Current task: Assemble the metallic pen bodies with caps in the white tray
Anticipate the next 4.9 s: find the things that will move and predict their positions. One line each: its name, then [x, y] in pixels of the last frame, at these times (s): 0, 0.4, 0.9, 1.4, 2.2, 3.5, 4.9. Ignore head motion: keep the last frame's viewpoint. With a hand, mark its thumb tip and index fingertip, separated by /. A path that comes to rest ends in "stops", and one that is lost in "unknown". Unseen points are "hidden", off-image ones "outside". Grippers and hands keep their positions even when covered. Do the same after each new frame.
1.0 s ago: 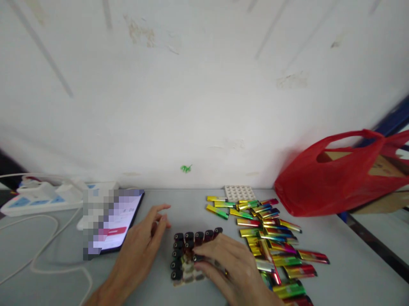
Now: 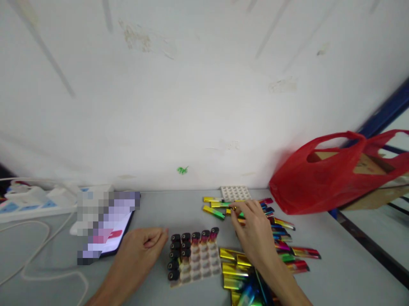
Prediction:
red and gold metallic pen: hidden [246, 221] [244, 221] [241, 199] [246, 218] [240, 225] [201, 259]
white slotted tray with pens: [196, 261] [196, 261] [196, 261] [196, 261] [196, 261] [197, 257] [199, 253]
left hand: [168, 229]/[146, 243] [171, 225]/[150, 241] [175, 229]/[154, 249] [176, 227]/[166, 247] [161, 226]/[172, 214] [174, 280]/[184, 217] [180, 277]/[185, 215]
right hand: [234, 211]/[230, 209] [244, 222]/[236, 222] [237, 224]/[238, 222] [248, 196]/[243, 194] [242, 206]/[247, 230] [238, 211]/[241, 237] [198, 264]/[195, 261]

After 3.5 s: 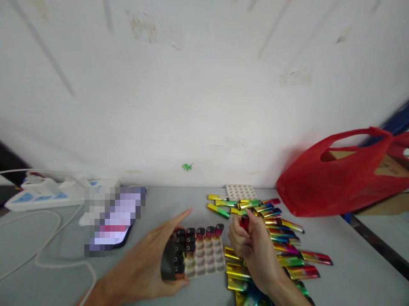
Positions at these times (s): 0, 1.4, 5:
red and gold metallic pen: [244, 224] [201, 256] [192, 252]
right hand: [243, 210]/[246, 237] [201, 262]/[198, 259] unknown

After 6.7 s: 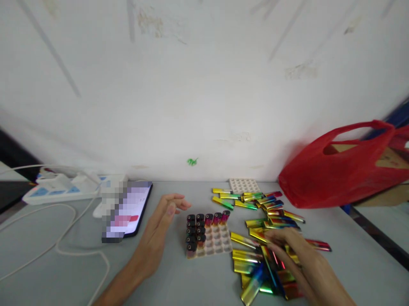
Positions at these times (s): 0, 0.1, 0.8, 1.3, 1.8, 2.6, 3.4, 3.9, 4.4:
silver and gold metallic pen: [262, 234] [258, 229] [243, 205] [247, 218] [242, 219] [235, 226] [207, 242] [208, 240] [203, 239]
white slotted tray with pens: [209, 239] [209, 239] [209, 239] [209, 238] [209, 234] stops
left hand: [172, 202]/[185, 201] [174, 205]/[186, 203] [189, 229]/[193, 207] [193, 264]/[195, 201] [194, 252]/[189, 197] [189, 250]/[186, 195] [192, 248]/[188, 196] [191, 248]/[190, 197] [190, 248]/[191, 198]
right hand: [271, 245]/[264, 239] [266, 240]/[260, 229] [241, 199]/[236, 209] [242, 204]/[251, 234] [241, 204]/[249, 235] [233, 211]/[234, 242] [204, 252]/[201, 241] [206, 247]/[207, 243] [241, 207]/[240, 204]

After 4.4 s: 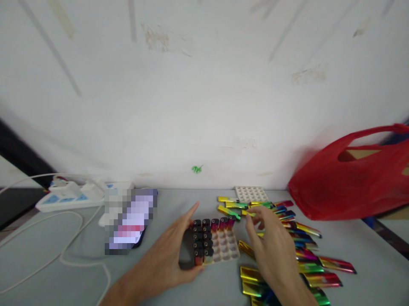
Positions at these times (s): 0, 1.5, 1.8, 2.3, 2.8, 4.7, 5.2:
green and gold metallic pen: hidden [257, 207] [251, 203] [251, 226] [242, 243] [221, 242] [219, 234]
left hand: [195, 262]/[195, 207] [195, 261]/[196, 207] [196, 262]/[196, 208] [196, 263]/[196, 208] [193, 265]/[196, 209] [204, 264]/[196, 207] [203, 265]/[197, 207]
right hand: [249, 218]/[248, 214] [257, 204]/[259, 208] [257, 208]/[251, 205] [248, 226]/[246, 240] [238, 223]/[241, 258] [223, 248]/[217, 239] [225, 245]/[215, 239]

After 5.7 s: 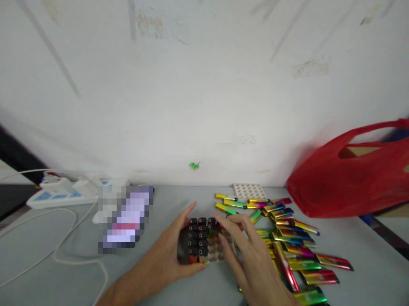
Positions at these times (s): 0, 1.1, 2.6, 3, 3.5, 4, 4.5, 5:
silver and gold metallic pen: hidden hidden [254, 202] [253, 209] [250, 215] [258, 218] [254, 222] [250, 224]
right hand: [228, 239]/[215, 217] [261, 215]/[251, 200] [256, 200]/[257, 204] [249, 214]/[244, 206] [249, 205]/[232, 211] [255, 206]/[260, 238] [251, 210]/[256, 241] [248, 213]/[252, 245]

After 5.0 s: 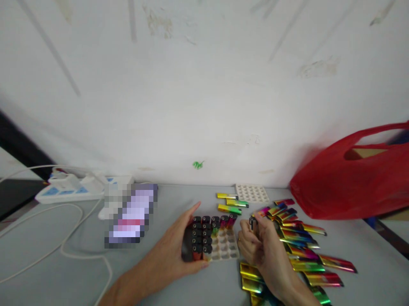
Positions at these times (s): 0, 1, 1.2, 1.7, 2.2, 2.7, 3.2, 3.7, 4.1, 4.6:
silver and gold metallic pen: [253, 224] [246, 223] [235, 226] [223, 237] [220, 238] [216, 235] stops
silver and gold metallic pen: [228, 196] [228, 196] [228, 196] [228, 196] [228, 196] [228, 196] [228, 199] [244, 194] [258, 209] [251, 216]
right hand: [252, 212]/[255, 244] [249, 217]/[238, 221] [237, 228]/[232, 232] [222, 243]/[217, 236] [222, 243]/[215, 237] [243, 207]/[234, 198] [230, 200]/[222, 194] [244, 189]/[240, 194] [252, 197]/[251, 213] [247, 203]/[245, 221]

